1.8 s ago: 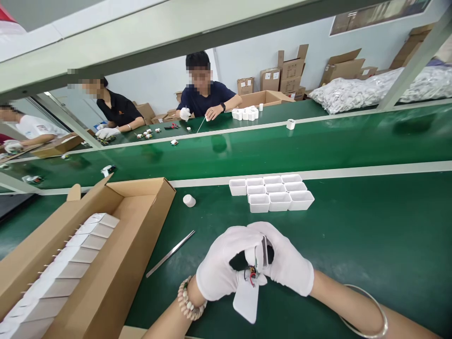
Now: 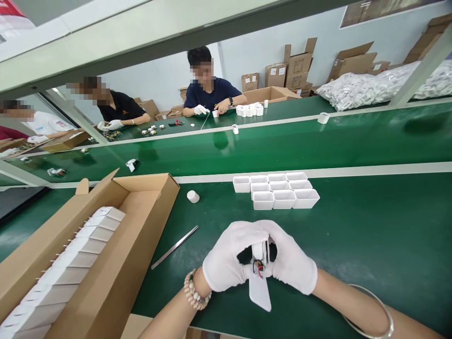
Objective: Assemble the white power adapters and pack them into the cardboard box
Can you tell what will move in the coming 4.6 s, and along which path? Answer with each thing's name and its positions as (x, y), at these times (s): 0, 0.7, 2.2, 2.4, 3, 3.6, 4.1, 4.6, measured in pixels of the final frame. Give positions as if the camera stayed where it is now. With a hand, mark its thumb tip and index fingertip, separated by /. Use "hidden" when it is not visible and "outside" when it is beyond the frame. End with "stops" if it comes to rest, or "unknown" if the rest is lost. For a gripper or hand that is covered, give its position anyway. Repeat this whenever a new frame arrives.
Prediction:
white adapter housing: (262, 252) (261, 250) (263, 263) (264, 265) (268, 261) (269, 264) (269, 263) (266, 257)
circuit board with white plug cover: (258, 272) (261, 273) (264, 279) (265, 281) (260, 295) (262, 292) (263, 289) (263, 281)
left hand: (275, 283)/(275, 239) (274, 279)/(269, 225) (284, 288)/(274, 265) (286, 290)/(268, 271) (287, 307)/(267, 283) (283, 300)/(271, 276) (285, 299)/(269, 276) (275, 291)/(270, 246)
right hand: (264, 266)/(253, 233) (259, 264)/(252, 231) (257, 275)/(251, 239) stops

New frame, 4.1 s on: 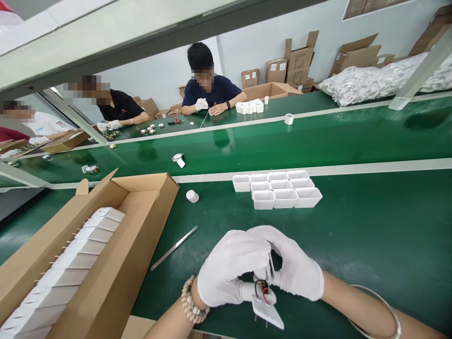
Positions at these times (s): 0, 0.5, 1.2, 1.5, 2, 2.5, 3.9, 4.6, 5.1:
white adapter housing: (270, 266) (267, 259) (267, 256) (267, 257) (268, 265) (266, 257) (268, 251) (270, 251) (264, 245)
circuit board with white plug cover: (263, 296) (263, 287) (264, 284) (264, 285) (268, 292) (272, 279) (259, 276) stops
left hand: (287, 308)/(270, 281) (276, 297)/(271, 250) (273, 292)/(270, 245) (276, 289)/(273, 245) (287, 299)/(281, 267) (282, 284)/(276, 245) (262, 259)/(264, 229) (264, 264)/(265, 231) unknown
right hand: (259, 280)/(251, 241) (258, 277)/(252, 236) (258, 274)/(253, 236) (260, 273)/(252, 236) (261, 272)/(253, 238) (259, 271)/(253, 229) (262, 266)/(256, 220) (266, 266)/(257, 234) (262, 263)/(255, 230)

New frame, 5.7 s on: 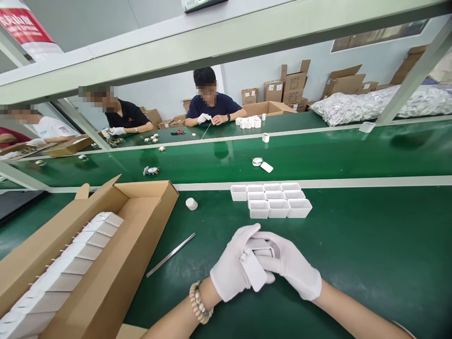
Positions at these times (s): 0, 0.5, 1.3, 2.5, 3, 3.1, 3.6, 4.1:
white adapter housing: (260, 249) (259, 258) (259, 258) (262, 265) (263, 267) (262, 266) (262, 269) (262, 266)
circuit board with white plug cover: (253, 268) (250, 277) (252, 281) (259, 280) (265, 288) (260, 284) (256, 298) (255, 294)
left hand: (271, 277)/(263, 231) (275, 276)/(270, 265) (260, 279)/(261, 258) (267, 272)/(266, 268) (265, 270)/(264, 268) (268, 270)/(265, 270) (267, 288)/(269, 268) (272, 287)/(275, 263)
right hand: (253, 261)/(249, 238) (253, 264)/(251, 260) (250, 260)/(246, 253) (270, 256)/(263, 263) (271, 262)/(266, 267) (272, 262)/(261, 257) (256, 280)/(246, 241) (258, 278)/(244, 241)

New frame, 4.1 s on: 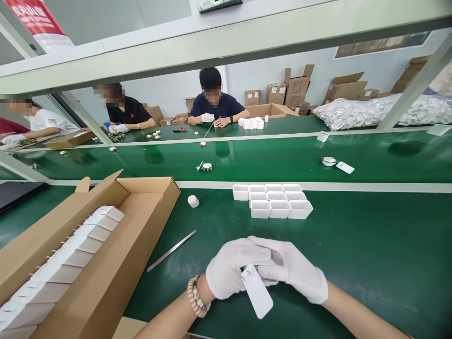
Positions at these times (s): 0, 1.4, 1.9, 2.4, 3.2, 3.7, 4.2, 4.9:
white adapter housing: (264, 263) (257, 264) (265, 254) (263, 250) (258, 250) (254, 249) (257, 255) (262, 243)
circuit board with white plug cover: (257, 290) (258, 246) (277, 235) hidden hidden hidden hidden hidden
left hand: (273, 283)/(276, 261) (268, 269)/(269, 267) (257, 258)/(269, 254) (265, 265)/(267, 248) (263, 255)/(266, 252) (265, 258)/(267, 255) (249, 283)/(261, 249) (278, 277)/(262, 232)
right hand: (261, 273)/(246, 239) (263, 256)/(249, 272) (262, 270)/(258, 253) (254, 273)/(250, 224) (250, 267)/(247, 231) (250, 266)/(248, 220) (249, 268)/(244, 234) (255, 268)/(255, 241)

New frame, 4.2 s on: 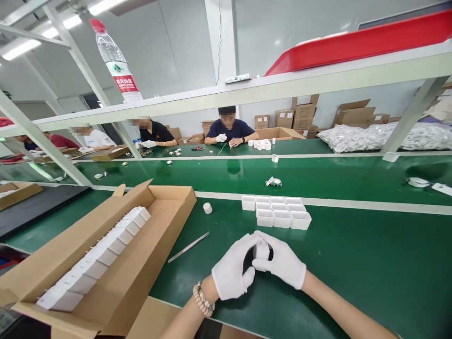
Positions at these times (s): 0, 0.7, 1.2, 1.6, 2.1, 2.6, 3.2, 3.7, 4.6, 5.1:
white adapter housing: (261, 251) (268, 243) (254, 233) (231, 216) (220, 218) (245, 233) (260, 234) (264, 264) hidden hidden
circuit board with white plug cover: (273, 183) (273, 183) (273, 183) (284, 186) (294, 189) (311, 188) (266, 238) (262, 245) (257, 256) (260, 249)
left hand: (254, 272)/(264, 243) (276, 264)/(265, 231) (245, 240)/(245, 217) (201, 213)/(220, 205) (192, 216)/(208, 212) (230, 249)/(235, 209) (261, 257)/(249, 215) (257, 258)/(262, 240) unknown
right hand: (254, 262)/(251, 235) (259, 262)/(260, 241) (278, 206)/(277, 196) unknown

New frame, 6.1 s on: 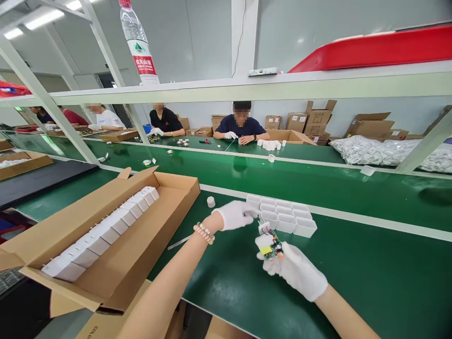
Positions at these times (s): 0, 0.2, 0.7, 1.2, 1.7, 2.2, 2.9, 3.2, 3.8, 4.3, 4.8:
circuit board with white plug cover: (268, 244) (269, 247) (270, 240) (268, 236) (265, 235) (253, 236) (262, 243) (263, 245) (264, 247) (263, 252) (265, 253)
left hand: (258, 222)/(261, 218) (267, 254)/(268, 243) (264, 248)/(275, 239) (262, 238)/(270, 226) (274, 249)/(272, 226) (253, 232)/(262, 240) (264, 237)/(266, 252) (267, 241)/(271, 253) (266, 238)/(270, 257) (266, 241)/(272, 262) (267, 241)/(273, 258)
right hand: (282, 240)/(262, 244) (282, 241)/(263, 250) (284, 239)/(266, 246) (277, 240)/(264, 236) (269, 249)/(278, 227) (265, 254)/(266, 233) (263, 257)/(263, 237) (265, 255)/(263, 238) (275, 248)/(266, 240) (271, 253)/(263, 242) (271, 256)/(263, 245)

